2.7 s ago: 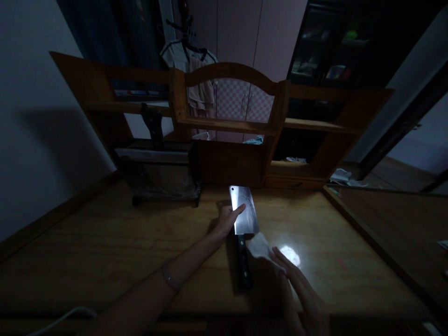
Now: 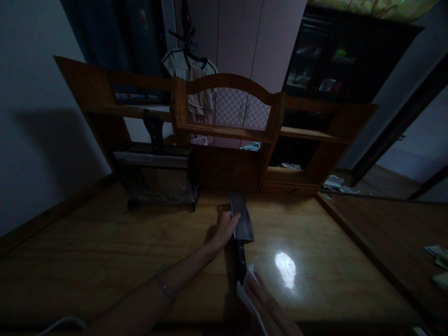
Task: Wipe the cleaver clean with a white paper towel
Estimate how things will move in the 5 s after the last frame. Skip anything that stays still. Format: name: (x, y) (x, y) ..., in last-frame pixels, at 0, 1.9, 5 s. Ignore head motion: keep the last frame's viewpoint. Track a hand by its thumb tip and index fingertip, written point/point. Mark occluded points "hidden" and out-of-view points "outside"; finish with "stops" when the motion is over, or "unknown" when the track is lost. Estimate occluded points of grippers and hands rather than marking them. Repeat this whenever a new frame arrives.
white paper towel: (248, 291) (227, 246) (223, 282)
right hand: (261, 309)/(244, 287) (230, 265)/(230, 235) (226, 315)/(217, 278)

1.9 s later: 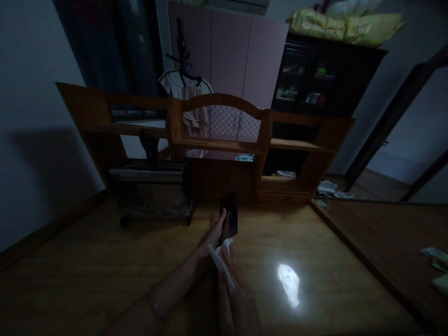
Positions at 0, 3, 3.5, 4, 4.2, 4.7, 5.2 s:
white paper towel: (223, 261) (219, 302) (220, 284) (220, 268) (220, 279) (219, 273) (218, 267)
right hand: (226, 282)/(224, 250) outside/(213, 298) unknown

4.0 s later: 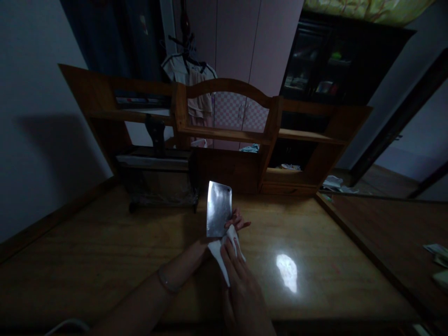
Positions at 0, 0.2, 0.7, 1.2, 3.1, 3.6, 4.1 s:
white paper towel: (226, 252) (226, 262) (225, 257) (224, 251) (226, 269) (234, 271) (242, 273)
left hand: (232, 211)/(229, 216) (231, 211)/(226, 218) (231, 209)/(230, 218) (230, 208)/(227, 219) (231, 208)/(228, 218) (231, 205)/(239, 203) (228, 205)/(236, 207)
right hand: (235, 292)/(221, 247) (234, 304)/(222, 258) unknown

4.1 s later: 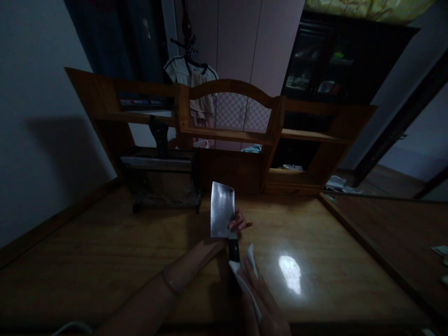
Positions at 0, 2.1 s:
white paper towel: (246, 274) (232, 266)
left hand: (231, 206)/(239, 208) (235, 212)/(233, 218)
right hand: (248, 296)/(241, 271) (237, 291)/(231, 264)

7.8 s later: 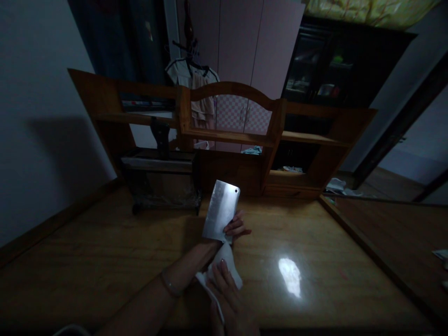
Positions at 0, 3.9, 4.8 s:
steel cleaver with black handle: (220, 224) (243, 229) (242, 228)
white paper towel: (221, 273) (290, 250) (237, 254)
left hand: (233, 214)/(231, 217) (243, 204)/(244, 213) (241, 207)/(240, 215)
right hand: (218, 302)/(207, 281) (326, 269)/(327, 233) (238, 295)/(228, 256)

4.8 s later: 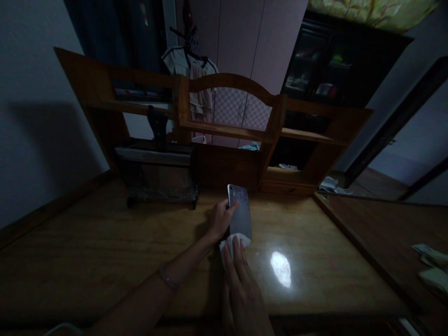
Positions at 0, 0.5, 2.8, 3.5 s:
steel cleaver with black handle: (239, 222) (239, 224) hidden (216, 221)
white paper towel: (234, 246) (238, 278) (225, 260) (238, 244)
right hand: (235, 285)/(226, 249) (236, 311)/(220, 282) (232, 280)/(220, 259) (239, 254)/(238, 236)

